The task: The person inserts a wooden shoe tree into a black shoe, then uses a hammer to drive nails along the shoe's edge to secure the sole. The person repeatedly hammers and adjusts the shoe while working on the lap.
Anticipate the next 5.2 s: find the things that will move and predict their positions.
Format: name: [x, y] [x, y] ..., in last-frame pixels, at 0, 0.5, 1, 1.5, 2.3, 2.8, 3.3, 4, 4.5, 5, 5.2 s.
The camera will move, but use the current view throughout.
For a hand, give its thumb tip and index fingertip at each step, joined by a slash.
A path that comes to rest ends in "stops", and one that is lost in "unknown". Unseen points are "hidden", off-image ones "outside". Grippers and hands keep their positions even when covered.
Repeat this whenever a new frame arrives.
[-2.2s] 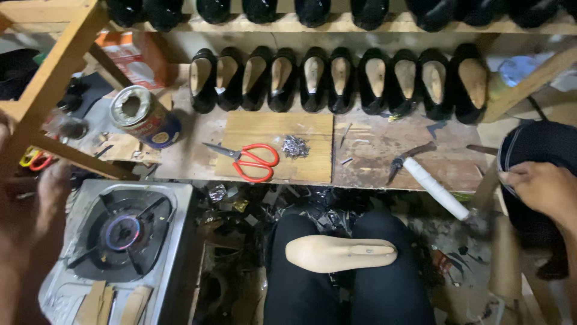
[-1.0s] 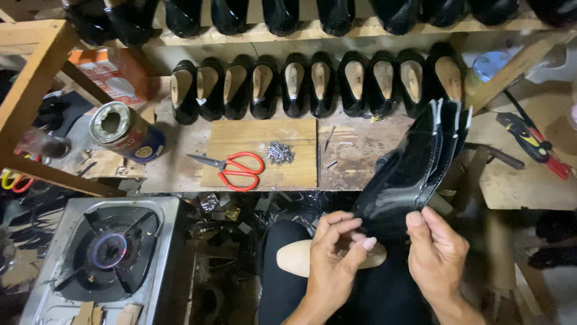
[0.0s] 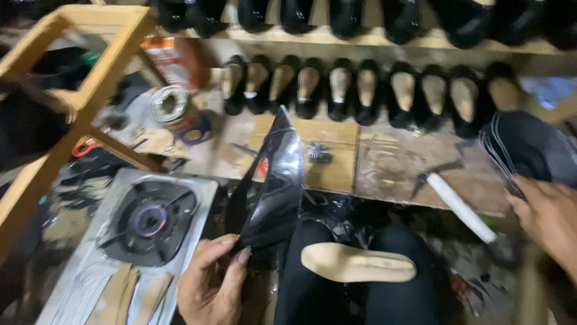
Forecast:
pale wooden shoe last with dark-edged insole: [357, 264] [357, 264] [349, 259] [329, 212] [246, 144] [251, 138] stops
pale wooden shoe last with tan insole: hidden hidden hidden hidden hidden hidden hidden [268, 239] [126, 193] [103, 188] [149, 189]
stack of black shoe uppers: [532, 152] [496, 160] stops
glossy black shoe upper: [269, 185] outside outside outside stops
left hand: [247, 253]/[229, 237] outside [3, 226]/outside [302, 282]/[292, 255] [325, 260]/[324, 241] unknown
right hand: [509, 193]/[511, 174] [438, 176]/[442, 156] [380, 285]/[365, 242] [358, 234]/[353, 205] [235, 141]/[250, 136] unknown

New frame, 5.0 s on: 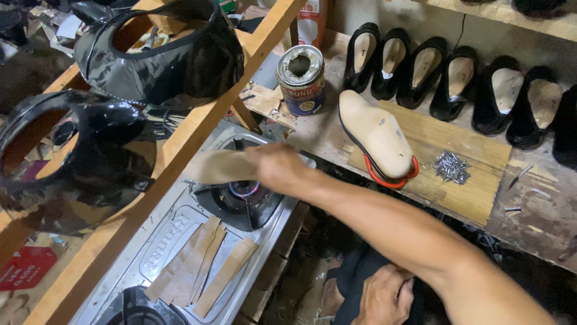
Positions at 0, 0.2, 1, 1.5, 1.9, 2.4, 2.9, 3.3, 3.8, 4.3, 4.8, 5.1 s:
pale wooden shoe last with tan insole: [234, 166] [277, 180] outside outside outside outside outside outside outside outside outside outside
glossy black shoe upper: [72, 161] [72, 161] [72, 161] [83, 156] [92, 153] [102, 149] [114, 118] hidden hidden hidden hidden hidden
glossy black shoe upper: [160, 54] [160, 54] [187, 63] [411, 278] outside outside outside outside outside outside outside outside
left hand: [417, 275]/[418, 265] [423, 293]/[421, 278] [301, 99]/[284, 49] outside outside/[386, 302] [136, 261]/[133, 247] [128, 186]/[122, 178] [409, 319]/[406, 294] [435, 312]/[437, 307] [425, 318]/[422, 313] [414, 306]/[408, 310] [408, 301]/[402, 305]
right hand: [249, 157]/[241, 151] [302, 185]/[307, 177] outside outside outside outside outside outside outside outside outside outside

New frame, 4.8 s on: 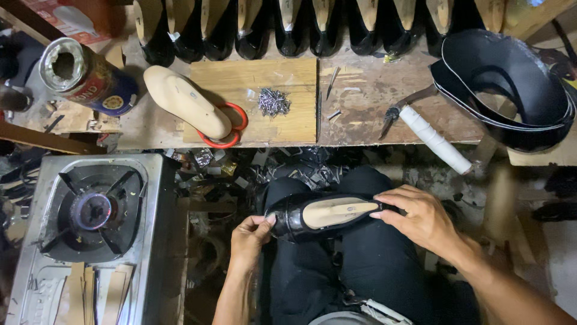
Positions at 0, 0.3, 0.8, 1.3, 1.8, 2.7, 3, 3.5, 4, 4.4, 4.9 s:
pale wooden shoe last with tan insole: [328, 215] [326, 214] [328, 213] [327, 211] [326, 212] [336, 236] stops
glossy black shoe upper: [325, 218] [323, 216] [325, 216] [324, 214] [323, 214] [331, 230] [330, 235] stops
left hand: [272, 218]/[271, 223] [268, 216]/[267, 221] [271, 217]/[271, 223] [270, 214]/[268, 220] [266, 215]/[266, 221] [273, 236]/[272, 241] [269, 238]/[269, 242] [266, 238]/[265, 242] [271, 237]/[269, 241] stops
right hand: [377, 218]/[377, 200] [377, 217]/[376, 199] [381, 216]/[378, 197] [378, 213]/[376, 196] [378, 213]/[375, 196] [386, 248]/[380, 224] [382, 262]/[374, 229] [381, 257]/[369, 231] [387, 245]/[379, 233] stops

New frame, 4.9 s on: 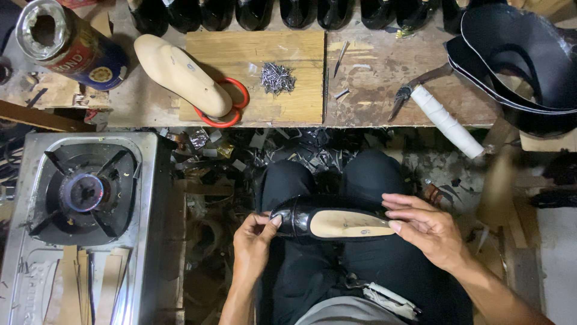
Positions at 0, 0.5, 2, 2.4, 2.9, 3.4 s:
pale wooden shoe last with tan insole: [339, 223] [337, 224] [363, 207] [292, 166] [249, 193] [261, 201]
glossy black shoe upper: [335, 219] [333, 219] [356, 210] [286, 168] [243, 195] [255, 204]
lasting pliers with white-wrapped handles: [380, 294] [380, 294] [380, 294] [380, 294] [349, 257] [318, 221]
left hand: [277, 220]/[275, 223] [273, 220]/[272, 224] [283, 223]/[283, 226] [221, 198]/[217, 199] [185, 229]/[182, 233] [196, 232]/[196, 234]
right hand: [396, 227]/[387, 214] [393, 240]/[383, 219] [378, 232]/[377, 222] [403, 212]/[402, 202] [398, 162]/[415, 158] [309, 225]/[311, 213]

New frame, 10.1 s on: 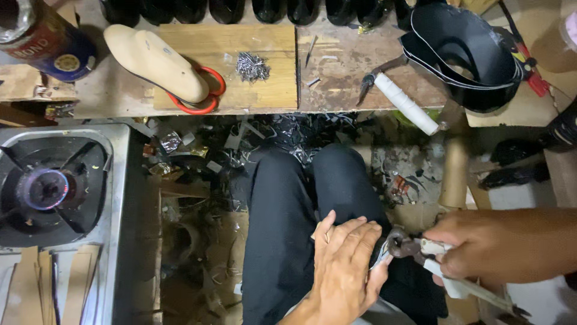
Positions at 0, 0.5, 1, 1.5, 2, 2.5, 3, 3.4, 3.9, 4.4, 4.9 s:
pale wooden shoe last with tan insole: [347, 250] [343, 251] [345, 232] [343, 226] [350, 229] [343, 229] [335, 227] [331, 228] [334, 235] [334, 232] [337, 229]
glossy black shoe upper: [377, 253] [376, 254] [356, 222] [349, 220] [357, 225] [350, 226] [341, 227] [336, 228] [338, 235] [337, 232] [340, 229]
lasting pliers with white-wrapped handles: [437, 260] [423, 249] [393, 231] [401, 234] [400, 234] [385, 223] [365, 214] [363, 213] [370, 218] [362, 215] [361, 208]
left hand: [382, 266]/[378, 229] [381, 265]/[377, 233] [364, 235]/[356, 194] [346, 211]/[348, 188] [363, 227]/[365, 204] [347, 215]/[351, 186] [331, 199]/[340, 179] [329, 202]/[339, 178] [338, 202]/[346, 187] [338, 198]/[347, 186] [335, 197]/[342, 176]
right hand: [444, 268]/[439, 259] [444, 273]/[448, 268] [389, 240]/[395, 240] [399, 238]/[400, 243] [395, 241]/[403, 244] [374, 227]/[388, 236] [360, 219]/[363, 226] [357, 219]/[362, 224] [367, 232]/[375, 228] [360, 226]/[372, 229] [360, 217]/[369, 218]

